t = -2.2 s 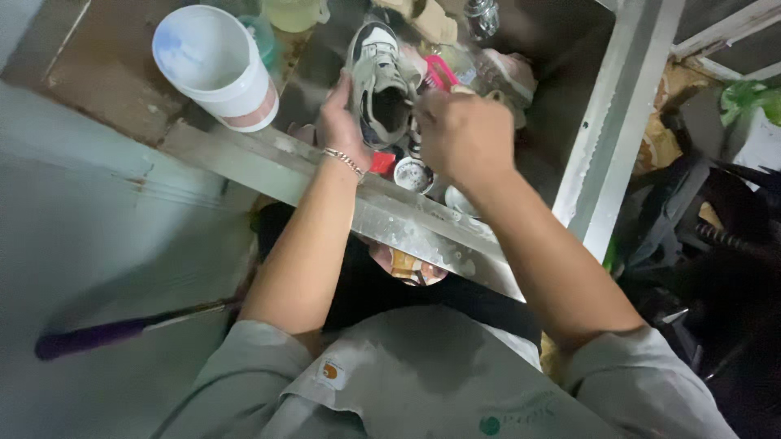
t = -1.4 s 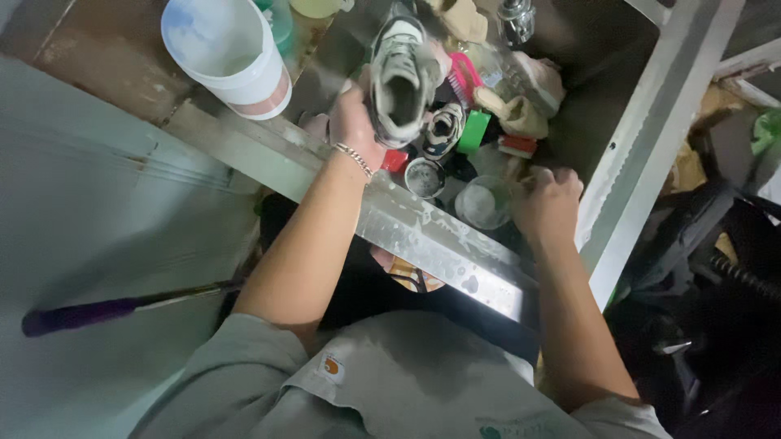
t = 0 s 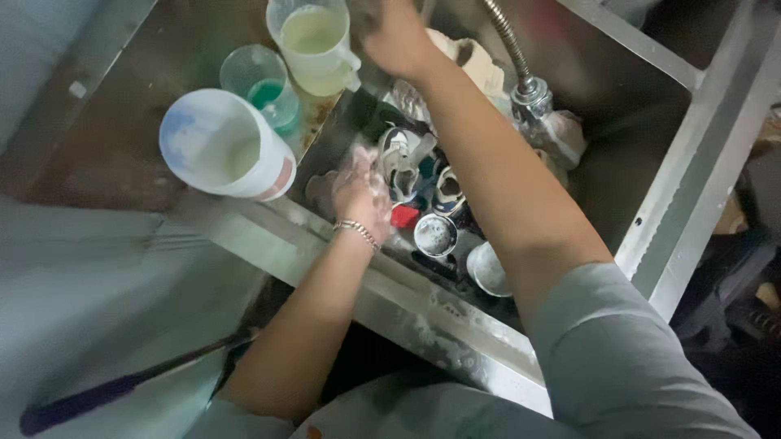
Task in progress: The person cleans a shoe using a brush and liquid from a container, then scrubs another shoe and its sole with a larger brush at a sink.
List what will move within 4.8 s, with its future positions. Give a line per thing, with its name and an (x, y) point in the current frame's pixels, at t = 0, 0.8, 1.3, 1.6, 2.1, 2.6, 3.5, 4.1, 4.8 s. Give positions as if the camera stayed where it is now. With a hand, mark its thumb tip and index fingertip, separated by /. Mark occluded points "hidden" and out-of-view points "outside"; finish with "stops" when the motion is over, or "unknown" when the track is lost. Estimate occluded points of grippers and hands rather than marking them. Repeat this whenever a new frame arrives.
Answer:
small white and navy sneaker: (399, 159) (399, 159) (399, 159) (399, 159) (399, 159) (421, 160) (378, 160) (349, 160) (349, 160)
small white and navy sneaker: (448, 189) (448, 189) (448, 189) (448, 189) (448, 189) (448, 189) (448, 189) (456, 177) (518, 161)
flexible metal faucet hose with spray head: (531, 98) (531, 98) (531, 98) (486, 148) (506, 141) (513, 140) (512, 134) (496, 145) (519, 136)
left hand: (356, 147)/(374, 153) (488, 112)/(483, 116) (499, 122)/(502, 135) (501, 128)/(502, 125) (465, 136)/(462, 140) (428, 205)/(405, 156) (367, 155)/(356, 141) (455, 183)/(435, 162) (515, 161)/(503, 164)
right hand: (380, 33)/outside (513, 111)/(515, 120) (613, 92)/(580, 88) (513, 150)/(505, 122) (538, 151)/(519, 124) (545, 145)/(526, 120) (541, 143)/(524, 118) (519, 151)/(506, 127) (546, 123)/(513, 125)

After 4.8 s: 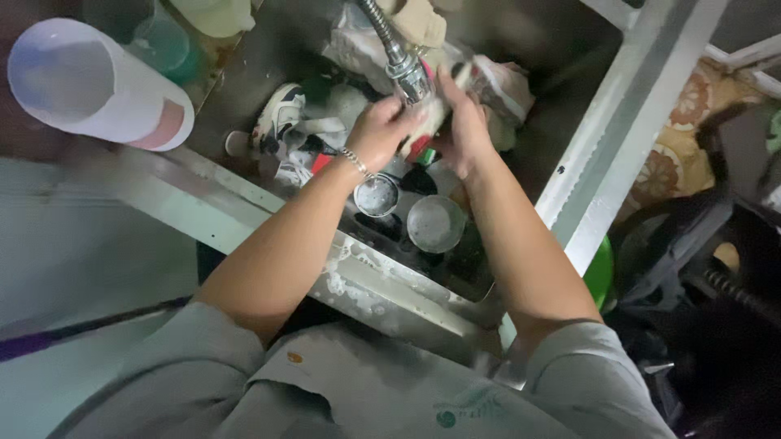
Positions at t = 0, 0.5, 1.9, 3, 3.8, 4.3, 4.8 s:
small white and navy sneaker: (430, 112) (436, 146) (575, 182) (411, 325) (364, 275) (218, 240) (178, 211)
red and white toothbrush: (457, 157) (457, 157) (457, 157) (457, 157) (457, 157) (457, 157) (415, 138)
left hand: (424, 112)/(420, 117) (357, 102)/(374, 95) (414, 152)/(416, 138) (344, 174)/(356, 192) (315, 182)/(350, 189) (253, 190)/(281, 180) (253, 190)/(286, 184)
right hand: (444, 67)/(420, 72) (457, 113)/(455, 103) (489, 118)/(502, 79) (387, 197)/(390, 191) (453, 142)/(455, 136) (455, 151)/(471, 129) (449, 153)/(471, 143)

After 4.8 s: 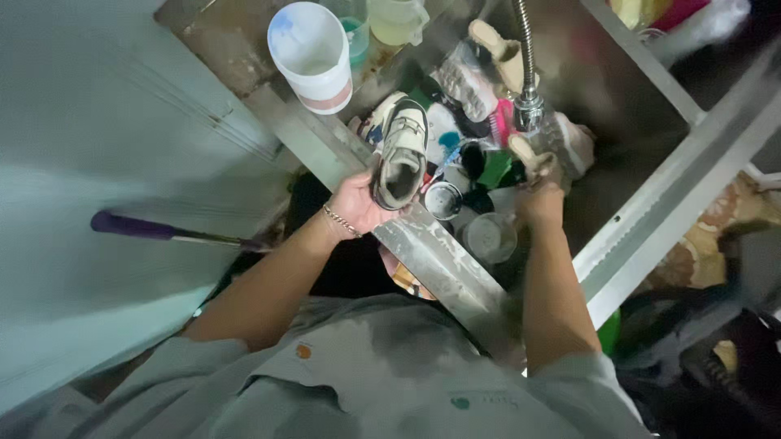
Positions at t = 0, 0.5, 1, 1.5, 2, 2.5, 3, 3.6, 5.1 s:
small white and navy sneaker: (402, 152) (411, 151) (399, 159) (390, 149) (389, 149) (390, 148) (388, 146) (389, 148) (383, 143)
red and white toothbrush: (513, 162) (488, 105) (319, 43) (370, 49) (438, 125) (449, 123) (431, 156) (413, 173) (423, 187)
left hand: (379, 163)/(405, 166) (391, 164)/(415, 162) (374, 168)/(402, 163) (366, 163)/(400, 156) (364, 162)/(395, 164) (370, 163)/(394, 163) (363, 153)/(399, 160) (369, 165)/(390, 156) (362, 155)/(384, 141)
right hand: (522, 182)/(540, 180) (523, 110)/(523, 116) (308, 54)/(312, 46) (401, 34)/(403, 43) (469, 113)/(473, 125) (483, 114)/(484, 128) (466, 145)/(470, 155) (420, 177)/(436, 195) (447, 191)/(458, 217)

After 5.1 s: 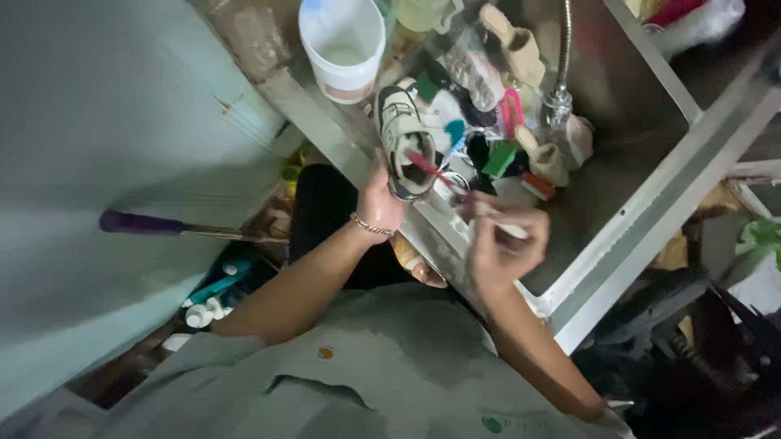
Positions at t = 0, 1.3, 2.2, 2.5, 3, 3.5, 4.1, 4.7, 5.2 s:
small white and navy sneaker: (404, 141) (362, 141) (369, 143) (368, 144) (369, 148) (372, 147) (371, 153) (353, 160) (368, 161)
red and white toothbrush: (465, 195) (429, 46) (462, 108) (473, 116) (469, 128) (468, 137) (480, 112) (350, 32) (466, 130)
left hand: (383, 154)/(403, 139) (381, 166)/(370, 140) (380, 169)/(378, 141) (382, 171)/(379, 140) (385, 174)/(380, 141) (384, 178)/(373, 144) (390, 176)/(374, 151) (337, 182)/(318, 160) (374, 180)/(335, 166)
right hand: (485, 199)/(497, 224) (450, 36)/(469, 41) (479, 93)/(499, 92) (486, 98)/(508, 97) (489, 112)/(510, 117) (478, 128)/(501, 134) (494, 99)/(521, 109) (345, 46)/(350, 30) (481, 121)/(501, 130)

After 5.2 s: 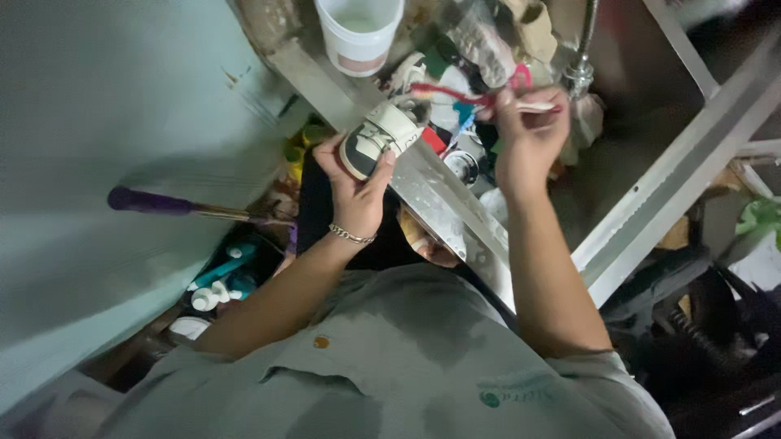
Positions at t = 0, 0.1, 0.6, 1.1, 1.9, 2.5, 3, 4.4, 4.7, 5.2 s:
small white and navy sneaker: (382, 137) (382, 137) (384, 141) (385, 142) (389, 148) (392, 152) (391, 144) stops
red and white toothbrush: (486, 101) (476, 112) (464, 114) (492, 121) (487, 129) (460, 122) (495, 17) (485, 138) (468, 132) (465, 130)
left hand: (388, 156)/(347, 141) (392, 155)/(346, 139) (394, 158)/(346, 141) (393, 160)/(347, 141) (395, 171)/(352, 149) (402, 175)/(362, 153) (397, 171)/(355, 153) (410, 174)/(370, 137) stops
right hand: (502, 91)/(523, 101) (494, 101)/(514, 112) (490, 106)/(505, 117) (512, 112)/(530, 125) (495, 118)/(519, 133) (452, 126)/(466, 127) (517, 11)/(546, 26) (507, 128)/(525, 141) (494, 128)/(513, 135) (480, 120)/(501, 125)

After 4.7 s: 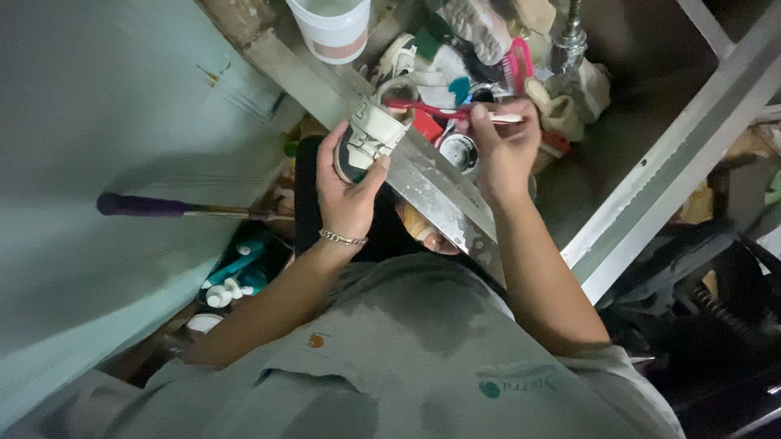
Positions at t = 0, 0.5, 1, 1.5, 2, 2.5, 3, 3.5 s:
red and white toothbrush: (454, 113) (449, 111) (471, 119) (462, 128) (466, 100) (454, 103) (414, 101) (425, 89)
right hand: (481, 107)/(501, 113) (464, 99)/(487, 103) (499, 108)/(515, 117) (489, 126)/(500, 138) (492, 97)/(511, 107) (465, 101)/(484, 112) (439, 97)/(430, 89) (445, 83)/(439, 83)

